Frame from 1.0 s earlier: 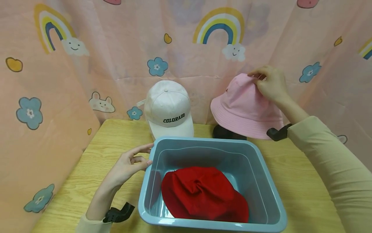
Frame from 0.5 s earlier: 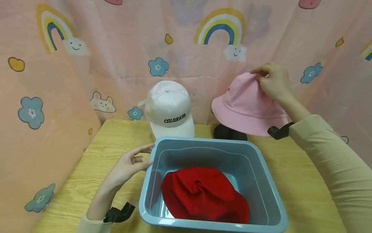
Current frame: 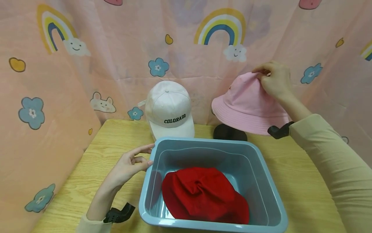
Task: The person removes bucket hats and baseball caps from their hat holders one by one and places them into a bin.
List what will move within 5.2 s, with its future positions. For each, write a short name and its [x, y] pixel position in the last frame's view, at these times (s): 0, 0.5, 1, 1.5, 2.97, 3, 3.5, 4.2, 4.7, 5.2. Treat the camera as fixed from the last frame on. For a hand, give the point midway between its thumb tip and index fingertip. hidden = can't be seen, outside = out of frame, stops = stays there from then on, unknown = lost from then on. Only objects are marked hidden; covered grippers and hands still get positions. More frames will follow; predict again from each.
pink bucket hat: [250, 106] [255, 94] [258, 97] [261, 104] [256, 131] [255, 132] [242, 146] [225, 170] [217, 173] [212, 174]
right hand: [262, 72] [275, 58] [277, 60] [278, 66] [279, 85] [278, 86] [266, 99] [243, 119] [232, 127] [217, 130]

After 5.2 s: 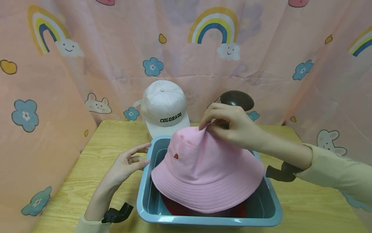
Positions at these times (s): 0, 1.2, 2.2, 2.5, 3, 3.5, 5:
pink bucket hat: [207, 170] [203, 181] [202, 187] stops
right hand: [211, 127] [211, 156] [206, 177] [205, 181] [203, 183] [200, 184] [208, 169]

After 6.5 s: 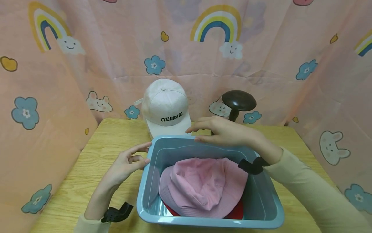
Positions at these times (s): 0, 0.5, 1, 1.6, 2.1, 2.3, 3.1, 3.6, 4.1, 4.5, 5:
right hand: [196, 138] [194, 128] [190, 116] [184, 106] [180, 101] [178, 99] [175, 93] [171, 90] [168, 90] stops

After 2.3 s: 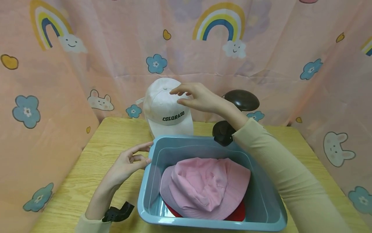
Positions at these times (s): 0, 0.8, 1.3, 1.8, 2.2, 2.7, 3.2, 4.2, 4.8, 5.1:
right hand: [180, 99] [177, 92] [173, 90] [169, 90] [168, 90] [168, 90] [169, 90] [173, 85] [178, 83] [180, 82]

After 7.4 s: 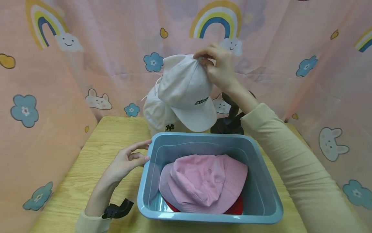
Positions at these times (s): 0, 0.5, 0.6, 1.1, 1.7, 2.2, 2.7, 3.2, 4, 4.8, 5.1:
white Colorado baseball cap: [187, 91] [192, 93] [194, 94] [198, 102] [202, 118] [210, 129] [216, 141] [216, 155] [208, 171] [202, 174] [200, 174]
right hand: [203, 59] [209, 58] [210, 58] [217, 67] [227, 83] [238, 94] [246, 108] [244, 127] [225, 143] [201, 141] [198, 145]

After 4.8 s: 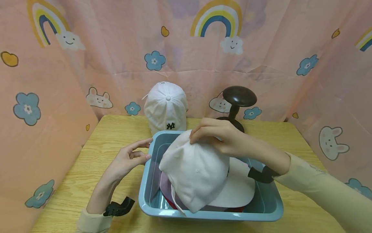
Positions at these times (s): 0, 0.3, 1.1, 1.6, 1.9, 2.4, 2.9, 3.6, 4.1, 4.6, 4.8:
white Colorado baseball cap: [203, 173] [201, 173] [200, 178] [200, 179] [200, 179] [201, 183] stops
right hand: [202, 140] [199, 143] [195, 164] [200, 176] [198, 175] [194, 176] [191, 177] unknown

